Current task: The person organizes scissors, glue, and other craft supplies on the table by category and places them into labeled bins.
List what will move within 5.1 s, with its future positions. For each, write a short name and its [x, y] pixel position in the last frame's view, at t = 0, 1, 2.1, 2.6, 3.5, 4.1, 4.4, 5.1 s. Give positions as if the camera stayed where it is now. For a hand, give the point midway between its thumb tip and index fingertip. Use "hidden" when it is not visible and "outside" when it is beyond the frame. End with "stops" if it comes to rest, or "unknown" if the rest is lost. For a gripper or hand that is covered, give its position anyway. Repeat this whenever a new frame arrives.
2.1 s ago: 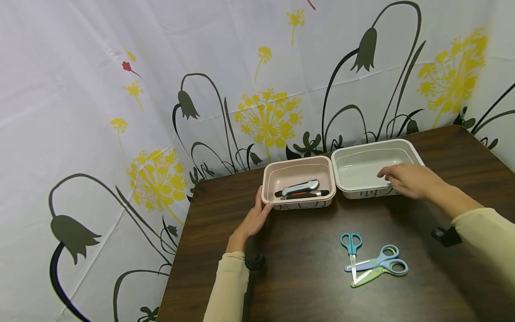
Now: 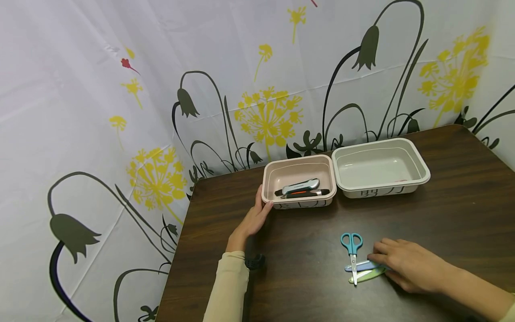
light blue scissors: [367, 265] [375, 272] [383, 188] [383, 182] hidden hidden hidden [397, 180]
right hand: [363, 264] [375, 268] [374, 188] [375, 178] [378, 178] [377, 178] [367, 189] [360, 262]

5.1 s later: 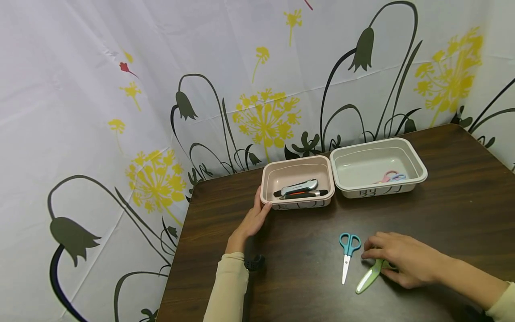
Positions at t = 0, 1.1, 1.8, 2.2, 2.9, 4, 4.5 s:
green scissors: [375, 270] [373, 279] [371, 275] [367, 243] [378, 184] [381, 185] hidden
right hand: [359, 261] [359, 274] [358, 269] [358, 237] [372, 184] [376, 177] [377, 177]

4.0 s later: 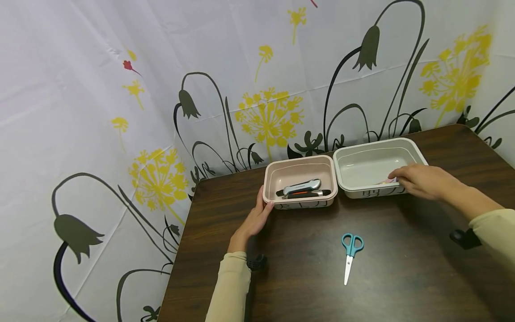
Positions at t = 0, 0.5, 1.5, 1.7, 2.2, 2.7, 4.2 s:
teal scissors: [350, 255] [350, 255] [350, 255] [350, 255] [350, 255] [348, 260] [363, 234]
right hand: [380, 178] [381, 177] [350, 210] [343, 227] [335, 246] [338, 255] [356, 229]

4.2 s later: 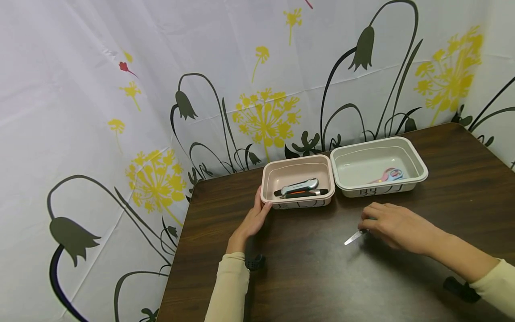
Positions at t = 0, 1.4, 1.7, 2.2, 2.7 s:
teal scissors: [360, 233] [381, 181] [384, 182] [387, 180] [390, 179]
right hand: [354, 228] [373, 180] [371, 181] [370, 180] [379, 171]

